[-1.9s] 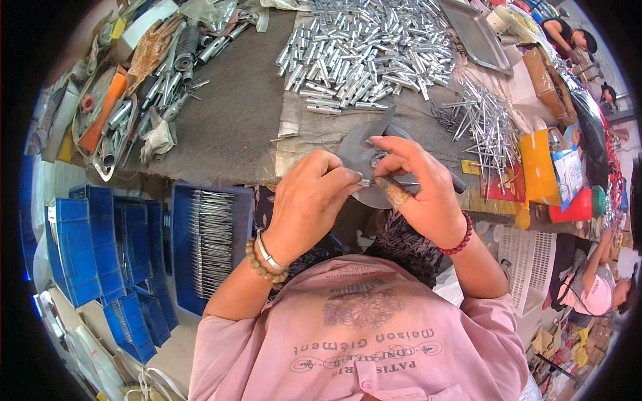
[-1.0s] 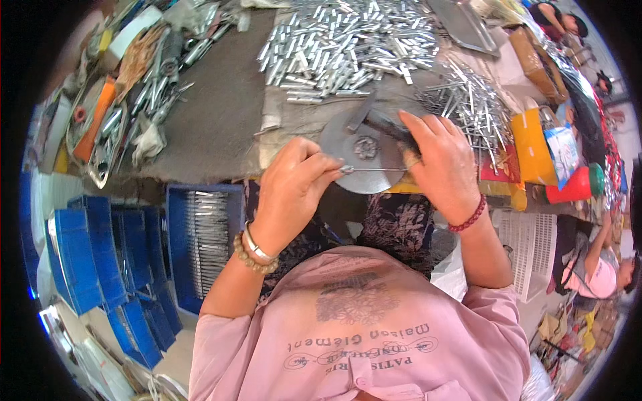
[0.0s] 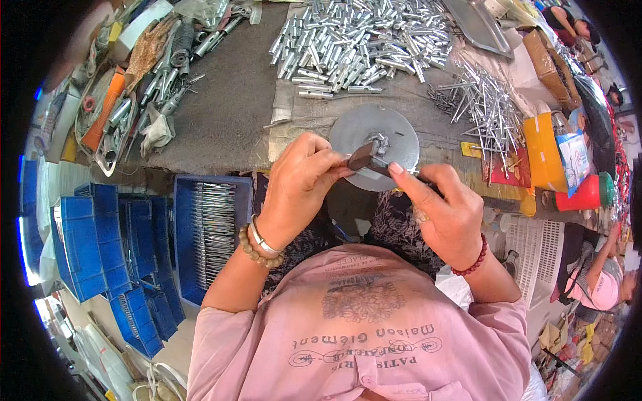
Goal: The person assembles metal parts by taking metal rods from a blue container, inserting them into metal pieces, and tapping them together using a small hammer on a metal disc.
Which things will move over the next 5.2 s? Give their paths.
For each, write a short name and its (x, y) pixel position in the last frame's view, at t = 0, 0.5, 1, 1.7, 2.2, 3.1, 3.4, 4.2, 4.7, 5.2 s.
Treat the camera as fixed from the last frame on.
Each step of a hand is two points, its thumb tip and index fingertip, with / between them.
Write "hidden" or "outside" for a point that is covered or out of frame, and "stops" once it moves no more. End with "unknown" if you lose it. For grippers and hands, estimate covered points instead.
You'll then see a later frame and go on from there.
small dark hammer: (384, 168) (390, 166) (423, 167) (412, 162) (438, 139) (442, 136) (423, 118) (400, 158) (418, 136) (432, 134)
metal rod with sleeve: (348, 160) (351, 165) (366, 167) (359, 163) (372, 165) (366, 164) (370, 165) (363, 165) (367, 167) (361, 177)
left hand: (340, 172)/(342, 161) (345, 176)/(344, 161) (339, 171)/(344, 157) (339, 174)/(342, 157) (338, 176)/(356, 155) (332, 172)/(352, 154) (333, 174)/(353, 158) (340, 173)/(342, 160) (339, 173)/(343, 160) (333, 178)/(333, 152)
right hand: (423, 195)/(394, 166) (429, 195)/(403, 169) (438, 196)/(425, 164) (438, 195)/(420, 164) (453, 177)/(447, 136) (405, 169)/(399, 162) (428, 162)/(423, 134) (429, 184)/(410, 154) (435, 165)/(422, 130) (380, 229)/(371, 208)

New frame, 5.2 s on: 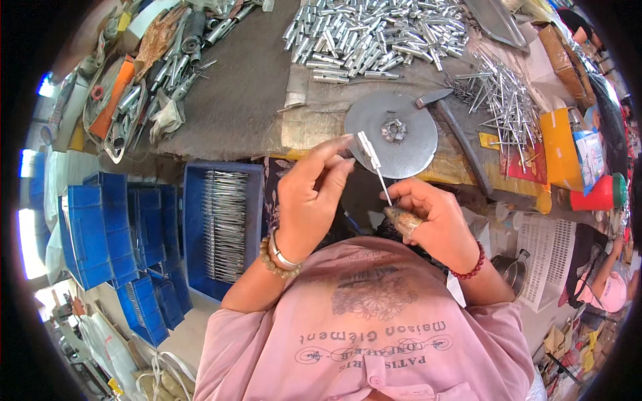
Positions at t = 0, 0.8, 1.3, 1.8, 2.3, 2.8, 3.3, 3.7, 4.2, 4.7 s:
metal rod with sleeve: (376, 165) (243, 198) (219, 213) hidden hidden hidden hidden hidden hidden hidden
silver metal sleeve: hidden hidden hidden hidden (327, 80) (353, 119) (363, 146) (371, 146) (374, 153) (377, 149)
thin metal rod: hidden hidden hidden hidden (499, 141) (434, 142) (390, 148) (388, 147) (402, 152) (394, 150)
left hand: (347, 165)/(347, 138) (243, 199)/(228, 193) (217, 211)/(207, 215) (250, 115)/(247, 107) (323, 88)/(320, 77) (352, 126)/(352, 104) (359, 153)/(359, 139) (360, 153)/(360, 141) stops
right hand: (394, 219)/(386, 198) (428, 162)/(421, 136) (432, 167)/(427, 142) (407, 188)/(398, 160) (493, 163)/(495, 148) (461, 163)/(450, 148) (414, 160)/(408, 150) (412, 160)/(404, 150) (413, 129)/(404, 118) (404, 131)/(397, 117)

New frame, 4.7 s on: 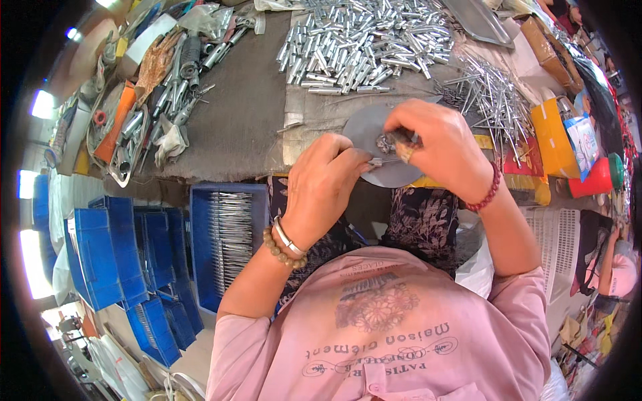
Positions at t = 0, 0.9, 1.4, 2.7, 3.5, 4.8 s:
small dark hammer: (433, 100) (433, 100) (433, 100) (432, 150) (440, 152) (409, 152)
thin metal rod: (391, 160) (386, 164) (384, 165) (400, 151) (405, 166) (395, 162)
right hand: (400, 142)/(391, 128) (396, 160)/(379, 132) (395, 166)/(381, 136) (449, 179)/(433, 136) (455, 184)/(443, 147) (431, 179)/(411, 144)

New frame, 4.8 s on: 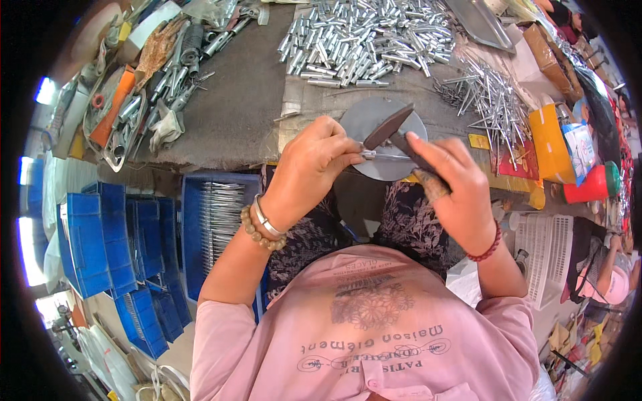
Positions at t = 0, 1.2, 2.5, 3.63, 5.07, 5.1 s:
small dark hammer: (406, 146) (418, 133) stops
silver metal sleeve: (367, 153) (301, 164) hidden hidden hidden hidden
thin metal rod: (391, 156) (322, 206) hidden hidden hidden hidden
thin metal rod: hidden hidden hidden (450, 145) (390, 156) (393, 155)
left hand: (353, 160)/(356, 148) (308, 184)/(287, 157) (201, 141)/(202, 137) (350, 156)/(350, 144) (353, 161)/(354, 151) (353, 161)/(355, 151)
right hand: (427, 175)/(409, 138) (400, 201)/(394, 176) (405, 193)/(392, 177) (457, 155)/(460, 136) (422, 156)/(415, 143) (435, 145)/(431, 130)

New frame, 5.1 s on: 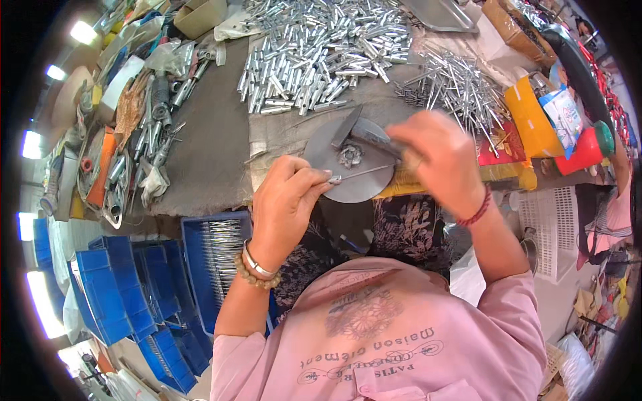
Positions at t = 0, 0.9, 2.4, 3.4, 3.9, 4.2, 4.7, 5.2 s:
silver metal sleeve: (334, 179) (336, 179) (339, 175) (338, 176) (338, 176) (326, 182) (246, 216) (222, 268)
thin metal rod: (364, 172) (369, 170) (370, 175) (364, 171) (357, 207) (344, 216) (271, 241) hidden
left hand: (326, 186)/(325, 176) (323, 183)/(326, 173) (327, 184)/(327, 172) (325, 184)/(326, 170) (328, 199)/(314, 165) (331, 203)/(304, 168) (255, 229)/(236, 215) (224, 265)/(216, 269)
right hand: (406, 152)/(397, 139) (423, 111)/(424, 98) (404, 160)/(388, 127) (403, 181)/(381, 156) (369, 234)/(361, 220) (359, 243)/(348, 228) (370, 206)/(356, 184) (395, 170)/(382, 153)

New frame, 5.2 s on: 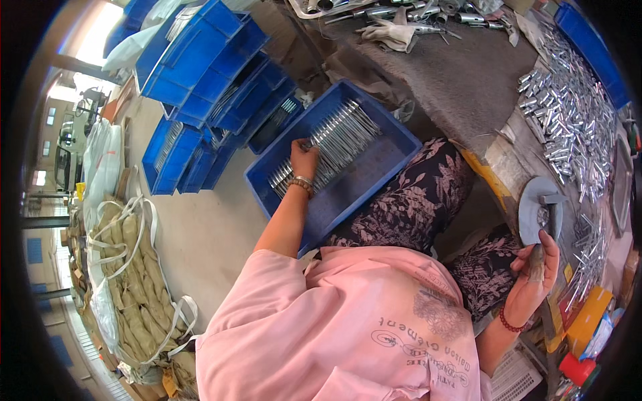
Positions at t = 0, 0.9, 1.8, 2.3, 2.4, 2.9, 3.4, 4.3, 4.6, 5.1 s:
silver metal sleeve: hidden (527, 126) (525, 200) (517, 198) (518, 199) (514, 204) (517, 211) (515, 211) (518, 213) (520, 215)
thin metal rod: hidden hidden hidden hidden (573, 232) (529, 219) (526, 222) (527, 235) (530, 236) (523, 223)
left hand: (315, 147)/(303, 142) (519, 131)/(525, 121) (526, 199)/(528, 186) (514, 198)/(520, 189) (512, 196)/(518, 191) (505, 200)/(516, 195) (508, 207)/(517, 200) stops
right hand: (538, 249)/(540, 230) (507, 273)/(514, 254) (576, 245)/(579, 240) (574, 245)/(576, 238) (571, 248)/(575, 239) (533, 243)/(534, 235) (529, 246)/(531, 231) (566, 247)/(570, 242) (558, 241)/(566, 231) (531, 229)/(551, 200)

